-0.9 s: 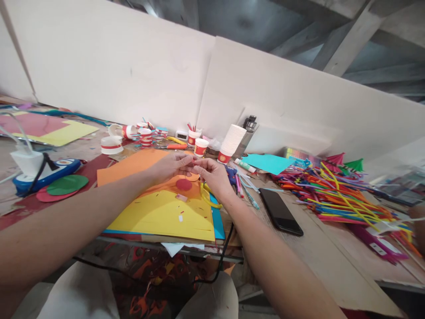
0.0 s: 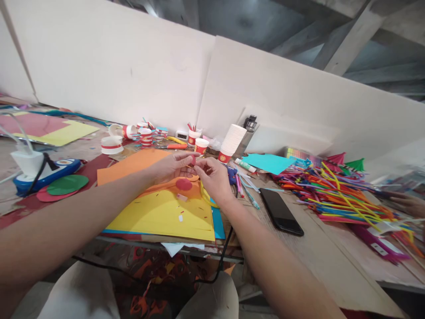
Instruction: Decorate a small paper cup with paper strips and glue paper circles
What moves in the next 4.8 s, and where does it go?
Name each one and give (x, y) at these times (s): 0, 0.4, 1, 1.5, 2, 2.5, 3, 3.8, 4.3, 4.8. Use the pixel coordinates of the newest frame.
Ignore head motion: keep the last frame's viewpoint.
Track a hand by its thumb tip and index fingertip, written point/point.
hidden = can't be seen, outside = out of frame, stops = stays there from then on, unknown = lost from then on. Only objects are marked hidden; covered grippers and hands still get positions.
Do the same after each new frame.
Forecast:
red and orange layered paper circle: (194, 160) (195, 159) (194, 159) (193, 160) (191, 161) (191, 160) (191, 161) (186, 155) (185, 155) (179, 148)
blue hot glue gun: (231, 175) (231, 175) (231, 175) (231, 175) (231, 175) (231, 175) (231, 175) (227, 169) (229, 169) (229, 150)
left hand: (195, 158)/(201, 157) (193, 158)/(198, 149) (194, 157)/(198, 151) (196, 166)/(199, 156) (195, 169)/(199, 156) (193, 168)/(198, 156) (194, 170)/(201, 157) (187, 159)/(191, 148) (186, 159)/(190, 148) (179, 153)/(182, 143)
right hand: (195, 166)/(196, 168) (199, 164)/(199, 167) (199, 165)/(198, 166) (198, 166)/(197, 168) (197, 167)/(196, 169) (196, 167)/(196, 169) (198, 167)/(197, 170) (226, 171)/(233, 172) (228, 172)/(230, 172) (227, 162)/(226, 157)

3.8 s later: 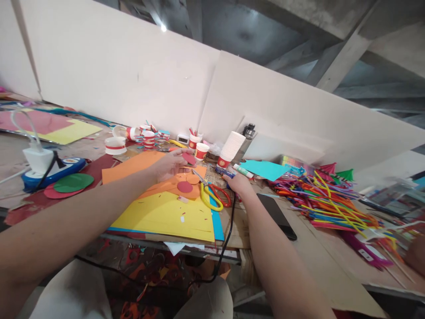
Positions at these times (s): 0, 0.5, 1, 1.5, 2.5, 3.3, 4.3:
red and orange layered paper circle: (189, 159) (188, 159) (182, 152) stops
blue hot glue gun: (226, 174) (228, 174) (230, 156) (214, 157) stops
left hand: (190, 163)/(195, 152) (189, 163)/(193, 153) (182, 157)/(185, 147) (178, 152)/(181, 145) (184, 150)/(185, 144) stops
right hand: (225, 176)/(231, 177) (227, 177)/(228, 177) (227, 167)/(226, 163) (210, 169)/(210, 159) stops

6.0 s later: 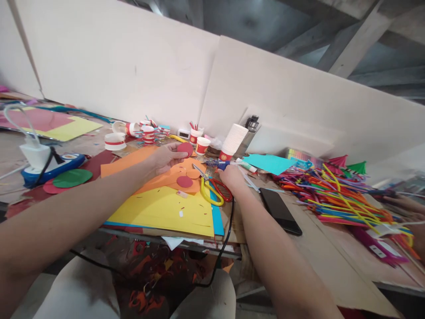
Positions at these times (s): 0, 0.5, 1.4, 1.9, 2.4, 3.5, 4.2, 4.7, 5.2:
red and orange layered paper circle: (185, 151) (197, 160) (202, 160) (198, 159) (198, 160) (201, 162) (197, 157) (191, 158) (182, 147)
blue hot glue gun: (221, 166) (231, 176) (231, 176) (231, 176) (231, 176) (231, 176) (231, 176) (227, 160) (212, 149)
left hand: (189, 155)/(190, 146) (197, 160)/(196, 153) (202, 161)/(196, 165) (200, 164)/(194, 166) (204, 170)/(203, 160) (204, 170)/(205, 159) (199, 161)/(201, 153) (195, 165)/(197, 155) (188, 153)/(186, 148)
right hand: (218, 169)/(220, 168) (196, 164)/(199, 168) (208, 163)/(206, 167) (208, 161)/(205, 153) (200, 158)/(205, 160) (201, 160)/(203, 166) (224, 164)/(225, 170) (220, 166)/(220, 166) (210, 163)/(210, 157)

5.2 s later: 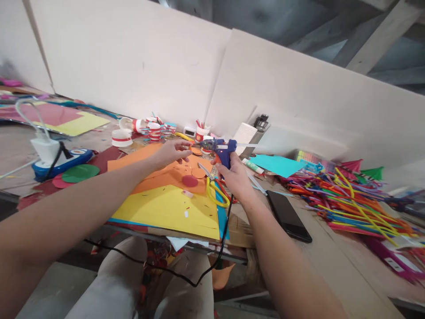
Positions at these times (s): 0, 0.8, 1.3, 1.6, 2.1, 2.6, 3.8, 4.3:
red and orange layered paper circle: (189, 146) (190, 148) (191, 149) (191, 149) (192, 149) (193, 151) (197, 161) (201, 167)
left hand: (195, 153)/(193, 147) (196, 158)/(195, 146) (195, 162)/(195, 148) (195, 159)/(194, 147) (196, 161)/(197, 148) (197, 160)/(200, 149) (197, 166)/(199, 165) (199, 168)/(201, 177)

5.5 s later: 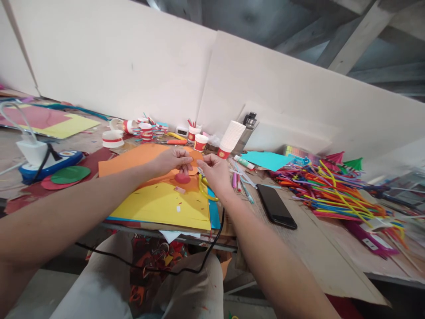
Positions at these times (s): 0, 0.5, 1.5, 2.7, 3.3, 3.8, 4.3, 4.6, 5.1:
red and orange layered paper circle: (195, 159) (195, 159) (182, 149) (193, 157) (192, 162) (190, 163) (192, 160) (196, 159) (197, 157)
left hand: (197, 159)/(191, 166) (197, 161)/(200, 161) (187, 152)/(186, 152) (196, 162)/(200, 153) (196, 157)/(198, 156) (196, 159)/(196, 159) (197, 162)/(198, 160) (197, 157)/(194, 160) (197, 154)/(190, 158)
right hand: (197, 159)/(200, 164) (191, 164)/(195, 163) (187, 174)/(188, 165) (193, 167)/(192, 165) (192, 167)/(190, 164) (193, 168)/(189, 167) (195, 165)/(191, 164) (201, 162)/(202, 152) (203, 159)/(199, 149)

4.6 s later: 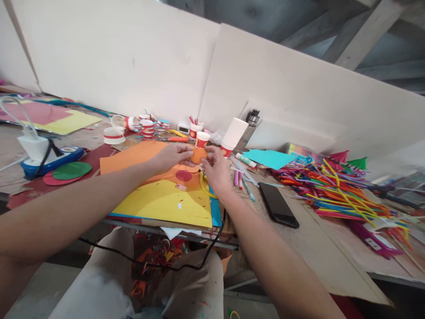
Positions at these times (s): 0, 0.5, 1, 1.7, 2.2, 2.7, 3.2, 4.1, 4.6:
red and orange layered paper circle: (198, 156) (198, 154) (196, 156) (193, 152) (182, 142) (182, 141) (183, 143) (181, 140) (181, 140)
blue hot glue gun: hidden hidden hidden (218, 162) (229, 141) (223, 142) (216, 143) stops
left hand: (199, 154)/(196, 157) (198, 151)/(192, 155) (199, 152)/(194, 155) (194, 150)/(191, 151) (185, 141)/(180, 142) stops
right hand: (203, 159)/(203, 149) (205, 156)/(200, 146) (203, 157)/(201, 151) (218, 170)/(218, 168) (219, 154)/(222, 144) unknown

